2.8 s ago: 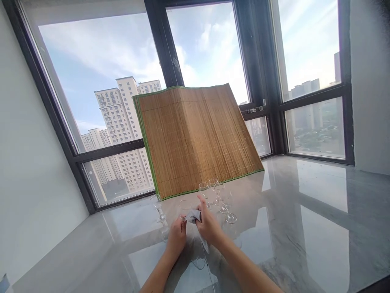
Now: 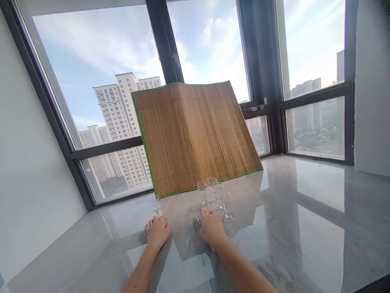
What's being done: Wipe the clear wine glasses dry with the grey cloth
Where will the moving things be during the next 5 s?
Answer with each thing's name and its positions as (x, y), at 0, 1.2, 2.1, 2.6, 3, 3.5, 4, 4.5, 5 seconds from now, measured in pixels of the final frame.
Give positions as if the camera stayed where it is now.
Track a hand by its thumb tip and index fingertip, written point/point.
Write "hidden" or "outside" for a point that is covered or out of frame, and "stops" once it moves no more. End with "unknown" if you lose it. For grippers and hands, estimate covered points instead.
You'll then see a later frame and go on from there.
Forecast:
grey cloth: (198, 222) (195, 223) (197, 209) (192, 216) (191, 218) (197, 208) (188, 223) (231, 188) (244, 193)
clear wine glass: (157, 208) (165, 208) (187, 212) (186, 216) (185, 219) (164, 207) (168, 212) (196, 223) (206, 216)
left hand: (168, 223)/(166, 221) (170, 218)/(169, 216) (177, 217)/(181, 218) (177, 217)/(182, 215) (177, 218)/(183, 216) (172, 210)/(176, 214) (175, 210)/(178, 213) (201, 227)/(203, 232) (209, 228)/(205, 223)
right hand: (206, 227)/(200, 213) (204, 231)/(192, 209) (204, 213)/(197, 199) (199, 221)/(192, 205) (195, 225)/(192, 209) (196, 211)/(199, 199) (189, 230)/(186, 211) (228, 192)/(233, 183) (248, 198)/(247, 186)

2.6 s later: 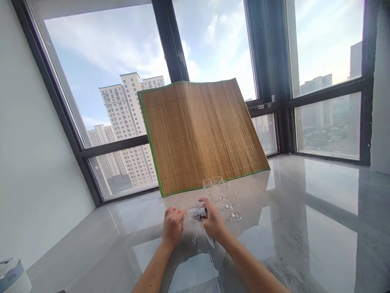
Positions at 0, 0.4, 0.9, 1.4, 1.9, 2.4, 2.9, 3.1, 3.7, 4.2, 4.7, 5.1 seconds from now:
grey cloth: (199, 213) (197, 216) (203, 206) (194, 220) (239, 186) (251, 192) (249, 199) stops
clear wine glass: (193, 213) (191, 216) (171, 204) (174, 209) (203, 220) (212, 214) (214, 211) (215, 209) (218, 212) (220, 214) (221, 217) (192, 218)
left hand: (183, 214)/(188, 212) (184, 215)/(189, 213) (179, 207)/(182, 211) (181, 207)/(184, 210) (207, 225)/(210, 229) (216, 226)/(211, 221) (213, 218)/(204, 215) (213, 219)/(206, 218) (216, 221)/(218, 227) (228, 231)/(227, 228) (231, 239)/(229, 227) (200, 241)/(200, 231)
right hand: (205, 218)/(199, 203) (202, 222)/(199, 207) (202, 209)/(205, 197) (196, 227)/(193, 209) (236, 190)/(242, 181) (255, 197)/(254, 185) (254, 203)/(250, 189) (254, 204)/(250, 190) stops

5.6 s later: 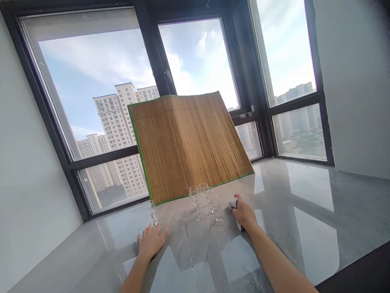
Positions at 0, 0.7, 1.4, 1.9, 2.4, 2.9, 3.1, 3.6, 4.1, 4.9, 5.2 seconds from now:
clear wine glass: (205, 208) (205, 208) (185, 224) (148, 223) stops
clear wine glass: (216, 210) (216, 210) (216, 210) (216, 210) (216, 210) (216, 210) (216, 209) (185, 238) (141, 233) stops
clear wine glass: (209, 199) (209, 199) (209, 199) (209, 199) (209, 199) (209, 199) (209, 199) (209, 199) (209, 199) (209, 199) (207, 207)
left hand: (165, 229)/(160, 222) (204, 231)/(200, 213) (194, 262)/(196, 241) (157, 244)/(155, 236) (165, 247)/(166, 251) (217, 234)/(219, 220) (226, 240)/(227, 224) outside/(202, 264) (150, 257)/(153, 244) (221, 229)/(218, 209) (219, 232)/(219, 220)

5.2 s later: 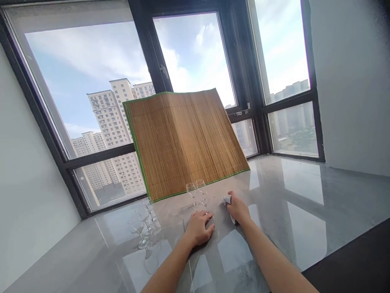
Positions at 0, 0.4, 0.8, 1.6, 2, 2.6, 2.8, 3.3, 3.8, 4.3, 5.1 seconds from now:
grey cloth: (227, 200) (227, 200) (228, 200) (226, 201) (223, 202) (222, 204) (223, 206) (221, 205) stops
clear wine glass: (203, 203) (170, 225) (159, 208) stops
clear wine glass: (191, 194) (191, 194) (191, 194) (191, 194) (192, 193) (188, 199) (176, 212) (160, 217) stops
left hand: (214, 226)/(214, 215) (179, 260)/(183, 243) (175, 227)/(167, 219) (195, 224)/(193, 210) (204, 212)/(200, 200) (200, 220)/(198, 210) (191, 232)/(188, 221) (177, 233)/(171, 225) (175, 230)/(169, 223) (178, 229)/(176, 224) (211, 215)/(208, 206)
right hand: (232, 204)/(228, 195) (231, 203)/(229, 195) (231, 203)/(229, 195) (231, 205)/(227, 195) (226, 195)/(227, 187) (226, 202)/(224, 197) (225, 205)/(224, 197) (227, 208)/(224, 196) (223, 208)/(220, 196) (228, 208)/(222, 195) (228, 209)/(221, 193)

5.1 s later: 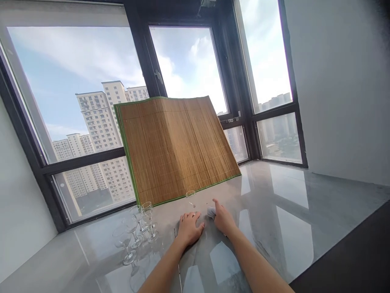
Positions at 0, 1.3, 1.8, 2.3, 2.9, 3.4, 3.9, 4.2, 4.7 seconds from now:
grey cloth: (211, 213) (211, 214) (212, 213) (210, 214) (171, 219) (193, 212) (188, 224) (188, 220) (186, 222)
clear wine glass: (191, 202) (146, 237) (144, 237) (179, 233) (171, 223) (183, 222) (182, 227) (182, 224) (178, 227)
left hand: (204, 223)/(201, 214) (171, 258)/(171, 270) (149, 243)/(139, 237) (179, 234)/(181, 235) (174, 231)/(176, 236) (177, 233)/(178, 237) (171, 235)/(177, 234) stops
right hand: (221, 216)/(214, 200) (220, 217)/(214, 200) (220, 216)/(214, 201) (216, 218)/(212, 201) (180, 223)/(168, 208) (198, 217)/(194, 198) (194, 227)/(187, 201) (194, 225)/(190, 198) (188, 222)/(191, 199)

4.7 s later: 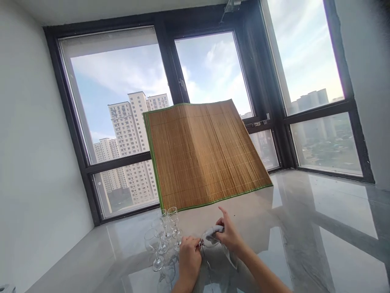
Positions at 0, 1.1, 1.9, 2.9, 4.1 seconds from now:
grey cloth: (214, 234) (212, 237) (210, 248) (211, 239) (204, 252)
clear wine glass: (208, 238) (208, 241) (186, 229) (202, 222) (203, 218)
left hand: (197, 244)/(204, 247) (200, 244)/(205, 248) (200, 234)/(203, 244) (203, 247)/(208, 241) (181, 236)/(172, 233)
right hand: (217, 234)/(218, 208) (215, 237)/(214, 220) (213, 246)/(211, 229) (212, 239)/(211, 223) (210, 252)/(203, 234)

